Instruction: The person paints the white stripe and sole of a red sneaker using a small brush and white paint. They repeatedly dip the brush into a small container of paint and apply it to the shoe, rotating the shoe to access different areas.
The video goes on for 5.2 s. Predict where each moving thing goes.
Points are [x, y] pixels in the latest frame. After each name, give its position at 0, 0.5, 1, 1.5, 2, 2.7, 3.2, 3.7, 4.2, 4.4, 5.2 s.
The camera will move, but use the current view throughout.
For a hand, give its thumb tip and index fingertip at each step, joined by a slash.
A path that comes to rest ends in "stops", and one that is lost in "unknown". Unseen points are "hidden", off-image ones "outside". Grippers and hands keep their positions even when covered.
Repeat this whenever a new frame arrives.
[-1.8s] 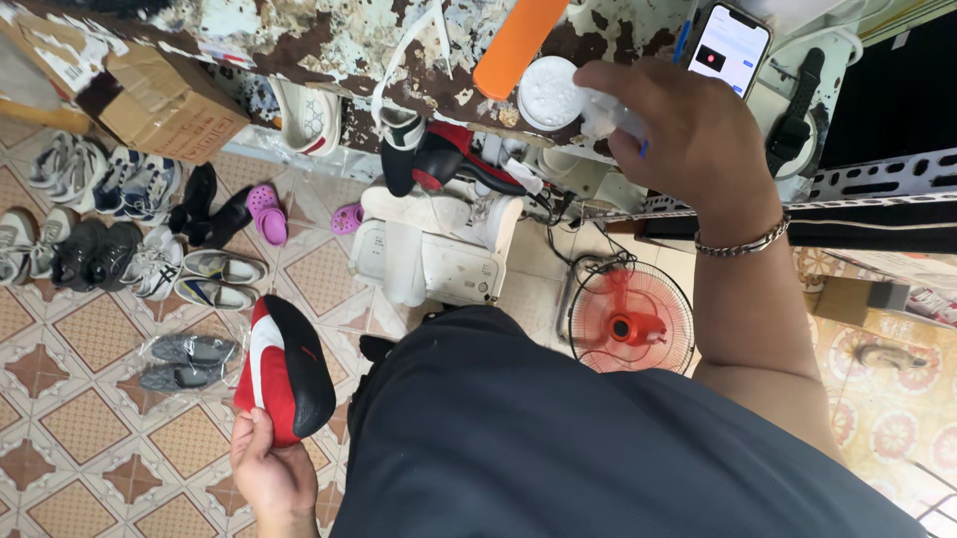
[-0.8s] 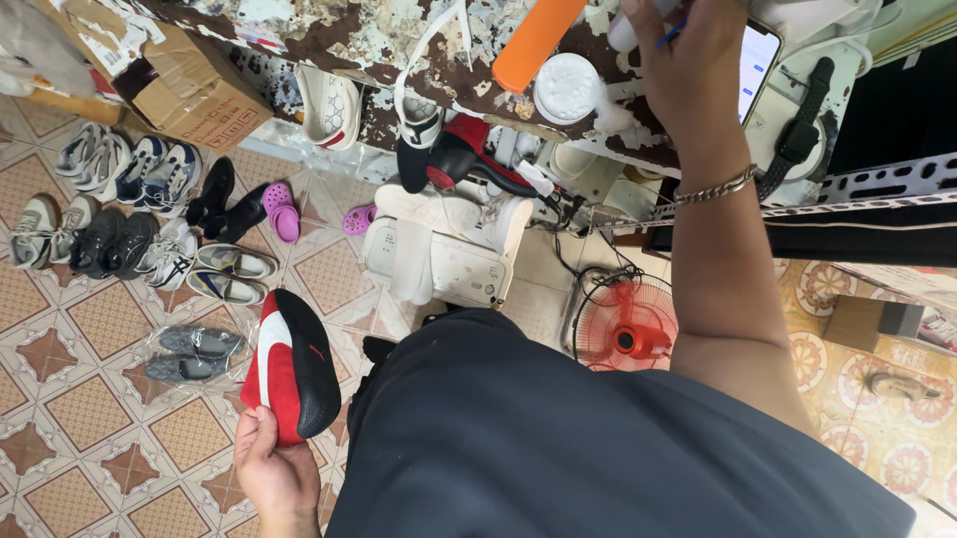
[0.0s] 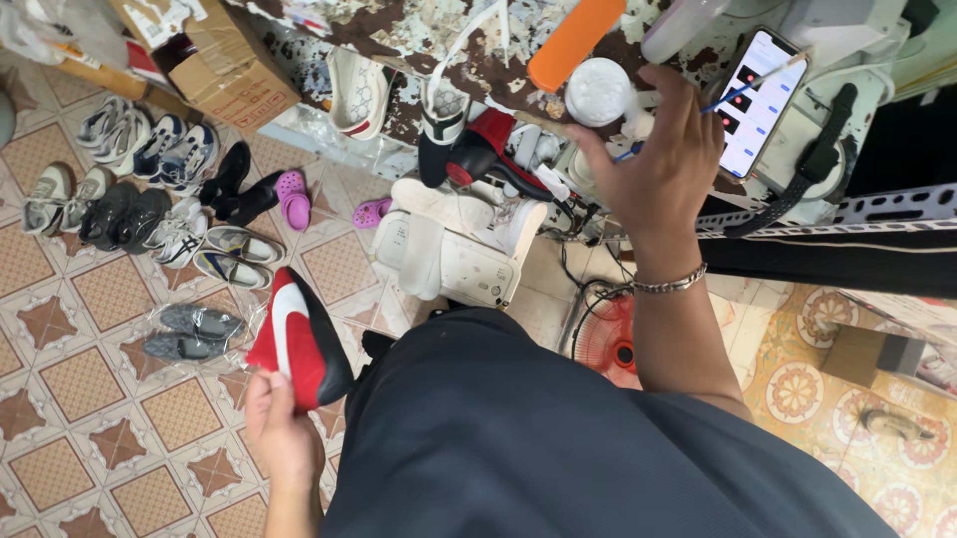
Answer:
red and black sneaker with white stripe: [299, 341] [254, 106] hidden hidden hidden hidden hidden hidden hidden hidden hidden
small round container of white paint: [598, 93] [598, 93] [552, 203] [353, 337] [293, 394] [246, 442] [222, 470] [225, 461] stops
thin blue paintbrush: [715, 105] [706, 138] [693, 185] [429, 259] [395, 349] [324, 433] [317, 454] [309, 459] [327, 447] [305, 452] [314, 429]
left hand: [278, 373]/[290, 365] [291, 179]/[279, 169] unknown
right hand: [577, 126]/[646, 78] [577, 142]/[656, 90] [531, 235]/[625, 158] [392, 366]/[345, 276] [466, 362]/[393, 301] [317, 420]/[322, 425] [311, 439]/[314, 446] [301, 446]/[315, 447] [317, 430]/[331, 439] [294, 432]/[313, 443] [303, 421]/[321, 431]

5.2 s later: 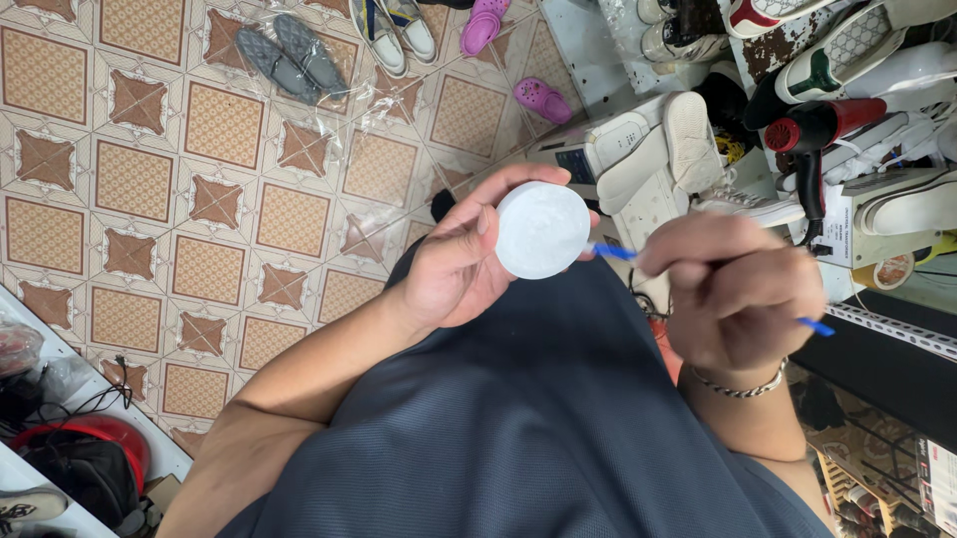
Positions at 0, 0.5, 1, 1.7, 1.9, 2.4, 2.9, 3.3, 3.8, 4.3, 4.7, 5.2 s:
thin blue paintbrush: [688, 278] [694, 268] [678, 269] [679, 288] [671, 291] [700, 264] [685, 276] [704, 252] [674, 261] [709, 270] [671, 287] [674, 289]
left hand: [481, 215]/[557, 181] [480, 222]/[556, 184] [481, 221]/[555, 188] [478, 228]/[557, 188] [481, 228]/[558, 188] [480, 227]/[557, 191] [485, 227]/[561, 195] stops
right hand: [667, 258]/[709, 288] [669, 242]/[710, 274] [654, 258]/[692, 283] [653, 267]/[702, 291] [639, 271]/[686, 291] [659, 256]/[703, 272] [667, 246]/[709, 260] [657, 244]/[698, 267] [652, 244]/[694, 264] [665, 250]/[717, 280] [647, 259]/[691, 292] [643, 262]/[694, 293]

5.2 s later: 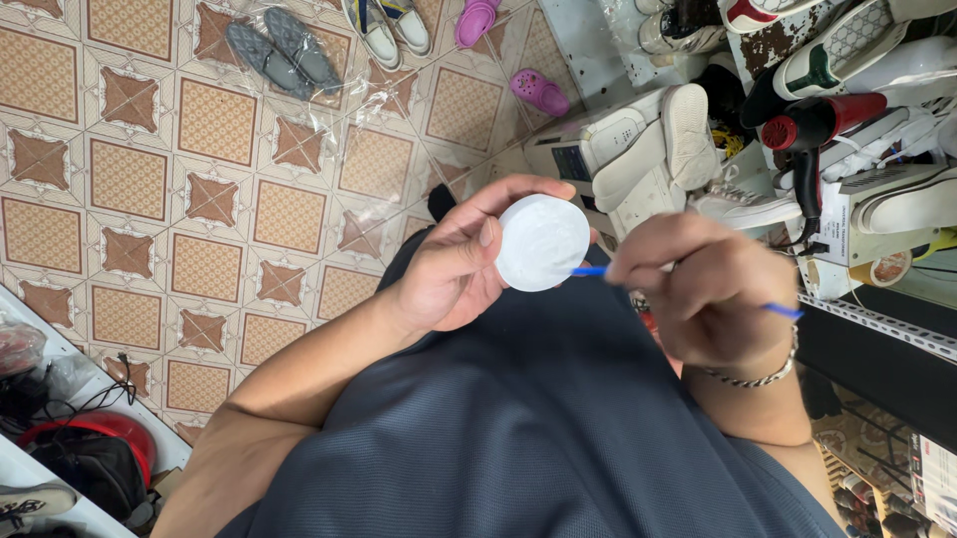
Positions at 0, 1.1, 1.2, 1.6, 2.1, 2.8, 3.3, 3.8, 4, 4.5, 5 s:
thin blue paintbrush: [670, 287] [665, 279] [673, 284] [649, 289] [648, 293] [643, 286] [643, 292] [650, 292] [643, 293] [649, 297] [682, 298]
right hand: [639, 259]/[690, 290] [639, 254]/[683, 282] [629, 262]/[674, 293] [629, 255]/[671, 288] [624, 265]/[665, 293] [638, 261]/[672, 288] [622, 267]/[660, 297] [626, 259]/[672, 296] [626, 261]/[665, 295] [624, 265]/[668, 300] [655, 260]/[696, 303]

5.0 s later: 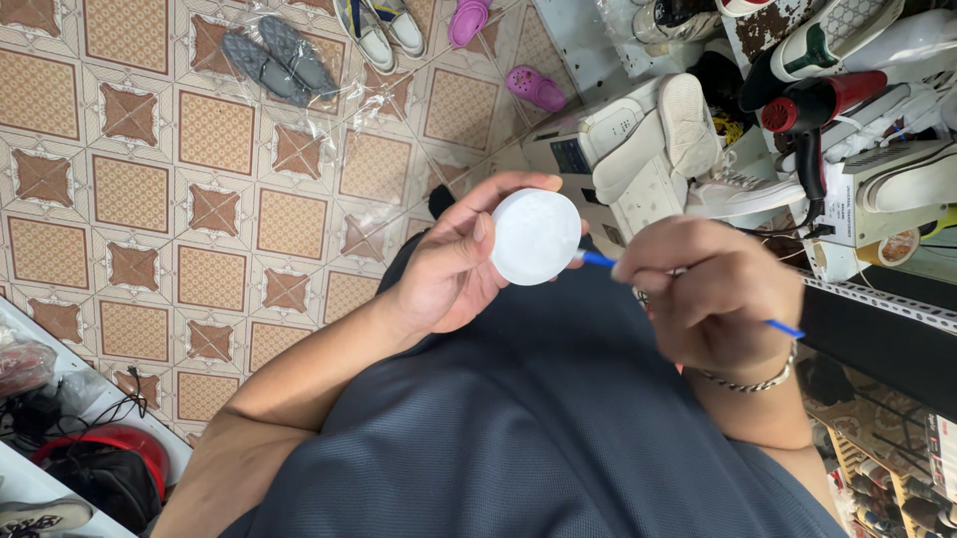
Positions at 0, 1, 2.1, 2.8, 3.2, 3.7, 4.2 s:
small round container of white paint: [535, 236] [543, 236] [594, 213] [574, 192] [604, 197] [643, 204] [639, 202]
thin blue paintbrush: [673, 287] [684, 287] [791, 281] outside outside [750, 252] [729, 242]
translucent spray bottle: hidden hidden hidden outside outside [723, 249] [698, 247]
left hand: [480, 220]/[550, 186] [493, 218]/[562, 184] [548, 195]/[605, 161] [534, 157]/[589, 139] [567, 188]/[599, 141] [605, 188]/[645, 142] [595, 191]/[638, 140]
right hand: [644, 250]/[688, 291] [650, 253]/[694, 295] [814, 280]/[833, 309] outside outside [678, 247]/[750, 211] [651, 248]/[718, 209]

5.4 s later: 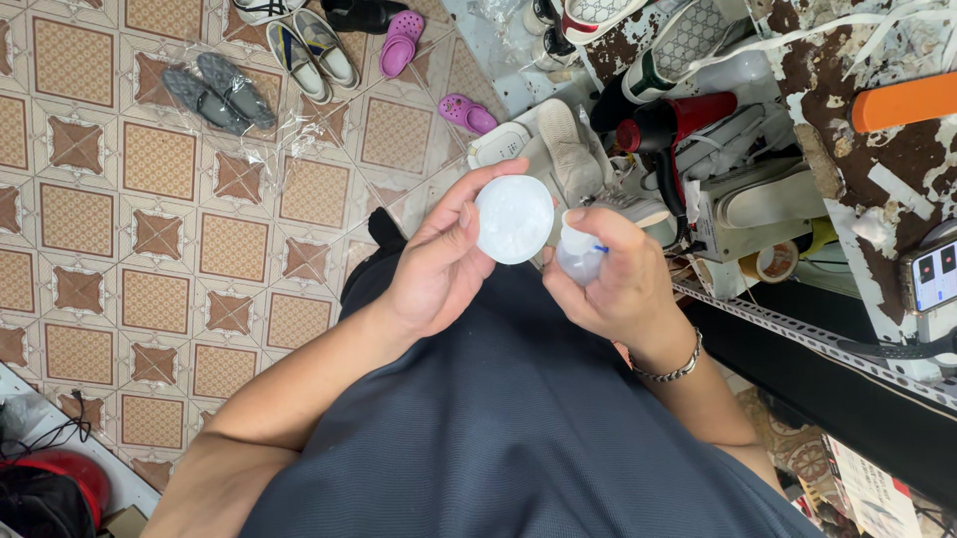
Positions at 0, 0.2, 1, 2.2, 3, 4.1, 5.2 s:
small round container of white paint: [513, 218] [514, 217] [492, 208] [438, 219] [395, 230] [390, 236] [400, 244]
thin blue paintbrush: [601, 248] [602, 252] hidden [538, 270] [466, 281] [492, 269] [473, 288]
translucent spray bottle: [579, 251] [581, 251] [940, 152] hidden hidden hidden hidden
left hand: [466, 206]/[518, 167] [469, 202]/[519, 165] [443, 198]/[497, 154] [383, 203]/[442, 170] [330, 210]/[409, 181] [333, 217]/[411, 186] [346, 224]/[418, 199]
right hand: [544, 256]/[580, 216] [549, 251]/[587, 208] outside/[949, 158] [519, 253]/[553, 267] [451, 266]/[481, 279] [455, 254]/[489, 275] [455, 269]/[482, 290]

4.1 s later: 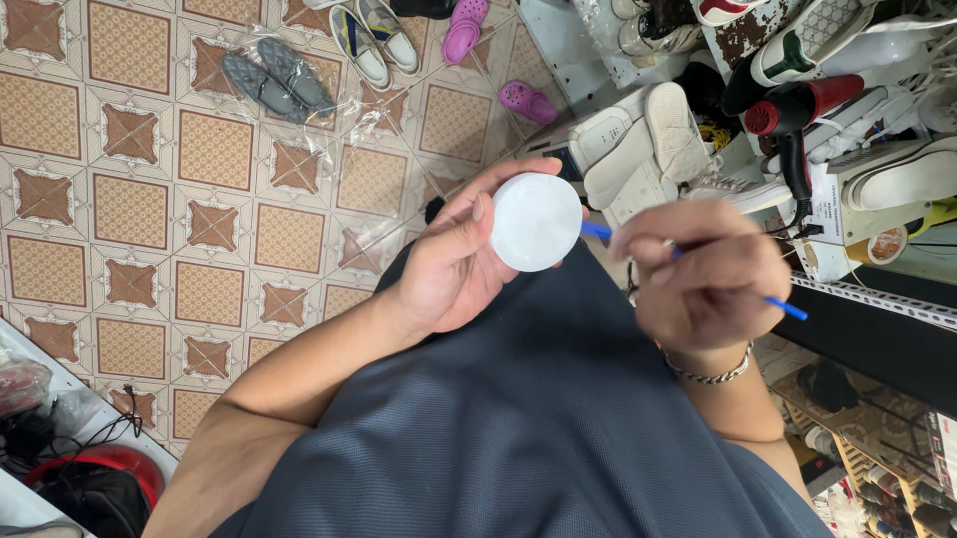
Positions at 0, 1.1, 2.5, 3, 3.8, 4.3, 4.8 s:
small round container of white paint: [534, 221] [542, 230] [540, 237] [539, 229] [545, 236] stops
thin blue paintbrush: [676, 260] [635, 279] [635, 278] [731, 245] [665, 255] [659, 252] [668, 253]
left hand: [485, 199]/[550, 166] [494, 207]/[555, 181] [489, 212]/[556, 183] [488, 206]/[550, 177] [498, 209]/[557, 182] stops
right hand: [631, 243]/[669, 266] [613, 258]/[647, 281] [608, 247]/[640, 280] [679, 232]/[731, 230] [627, 227]/[666, 247] [627, 229]/[655, 244] [633, 227]/[663, 245]

